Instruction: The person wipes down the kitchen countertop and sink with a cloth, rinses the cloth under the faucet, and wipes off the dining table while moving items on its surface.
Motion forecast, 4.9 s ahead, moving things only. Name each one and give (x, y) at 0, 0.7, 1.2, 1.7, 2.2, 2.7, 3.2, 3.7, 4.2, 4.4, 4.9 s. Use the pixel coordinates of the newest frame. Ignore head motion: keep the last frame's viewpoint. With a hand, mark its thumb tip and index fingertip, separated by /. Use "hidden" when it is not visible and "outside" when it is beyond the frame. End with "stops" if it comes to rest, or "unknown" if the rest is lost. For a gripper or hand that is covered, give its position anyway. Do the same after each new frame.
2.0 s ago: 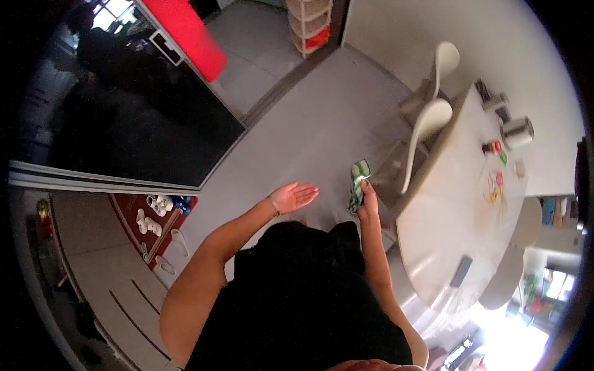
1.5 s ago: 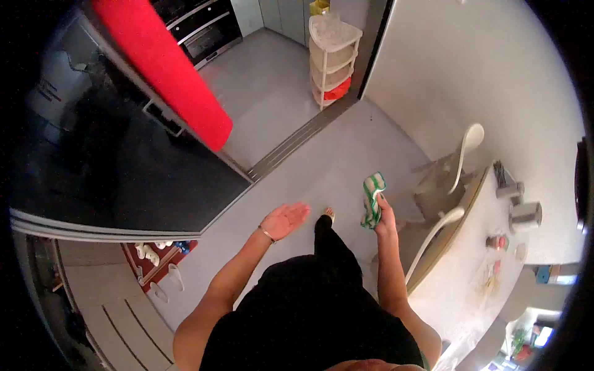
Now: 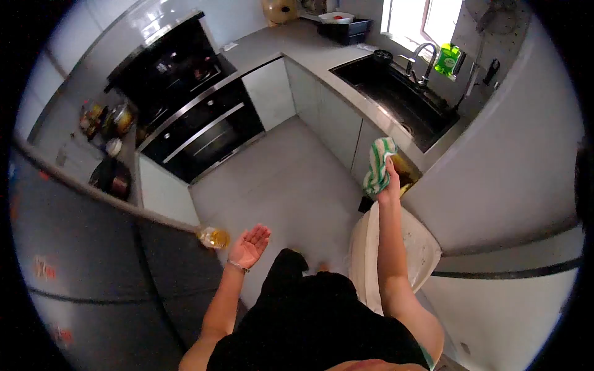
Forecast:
green and white striped cloth: (379, 165) (372, 68) (379, 55) (379, 50) (374, 65) (401, 86) (402, 82) (397, 75) (409, 94) (404, 94) (393, 76)
left hand: (247, 231)/(260, 225) (364, 65)/(364, 69) (366, 43)/(374, 45) (365, 37)/(375, 39) (387, 71)/(387, 71) (406, 79)/(408, 83) (401, 80)/(406, 78) (399, 67)/(399, 70) (414, 85)/(416, 95) (418, 87)/(421, 97) (394, 80)/(396, 79)
right hand: (389, 159)/(383, 153) (376, 66)/(379, 66) (398, 71)/(397, 70) (400, 69)/(403, 68) (412, 75)/(417, 72) (409, 76)/(410, 79) (400, 70)/(403, 73) (397, 82)/(398, 84) (407, 85)/(410, 85) (406, 91)/(409, 89) (395, 72)/(398, 69)

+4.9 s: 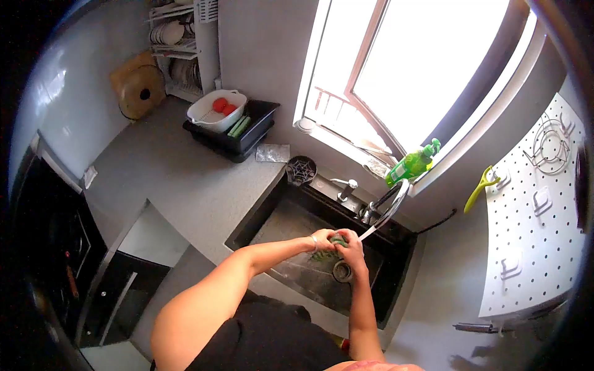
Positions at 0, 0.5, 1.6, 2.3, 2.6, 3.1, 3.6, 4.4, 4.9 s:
green and white striped cloth: (332, 245) (332, 252) (325, 254) (332, 245) (336, 251) (344, 250) (328, 250) (307, 260) (290, 242)
left hand: (334, 249)/(336, 242) (339, 243)/(335, 238) (333, 241)/(331, 251) (338, 244)/(341, 247) (341, 261)/(337, 261) (352, 242)/(351, 253) (332, 239)/(341, 246) (303, 267)/(302, 258) (283, 256)/(280, 246)
right hand: (338, 244)/(341, 235) (344, 249)/(349, 242) (326, 263)/(327, 259) (353, 247)/(338, 238) (329, 242)/(331, 232) (354, 220)/(357, 228) (348, 237)/(344, 222) (323, 249)/(314, 247) (308, 250)/(316, 248)

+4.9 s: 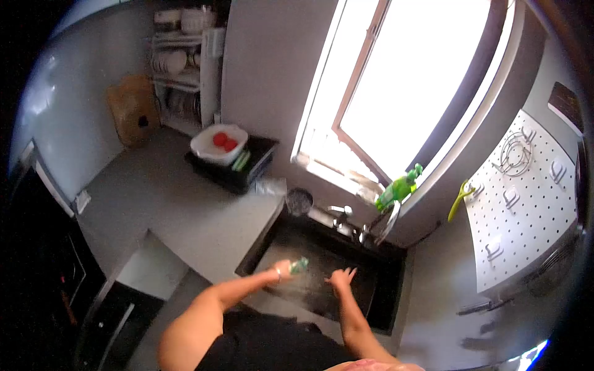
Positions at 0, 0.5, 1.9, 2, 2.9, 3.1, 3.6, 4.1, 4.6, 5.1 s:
green and white striped cloth: (298, 266) (328, 284) (159, 347) (147, 358) outside outside hidden (118, 363) (81, 261) hidden
left hand: (292, 279)/(288, 271) (315, 269)/(312, 250) (172, 360)/(157, 343) (158, 367)/(145, 359) outside unknown
right hand: (316, 272)/(322, 270) (332, 276)/(335, 276) (161, 352)/(159, 344) (148, 364)/(146, 353) outside outside unknown

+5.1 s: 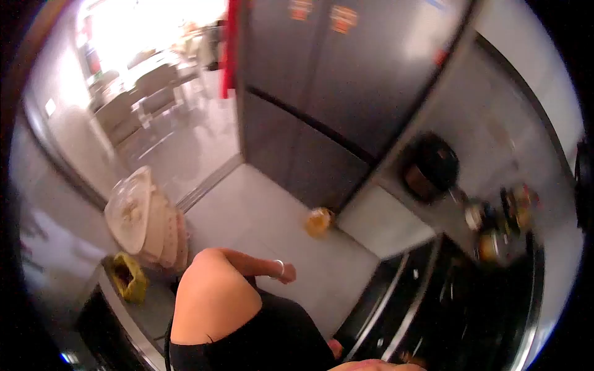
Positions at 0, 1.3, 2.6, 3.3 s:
left hand: (293, 281)/(291, 282) (181, 129)/(181, 132) (128, 79)/(122, 81) (124, 84)/(117, 86)
right hand: (334, 333)/(336, 331) (229, 128)/(230, 129) (189, 74)/(189, 75) (180, 88)/(179, 90)

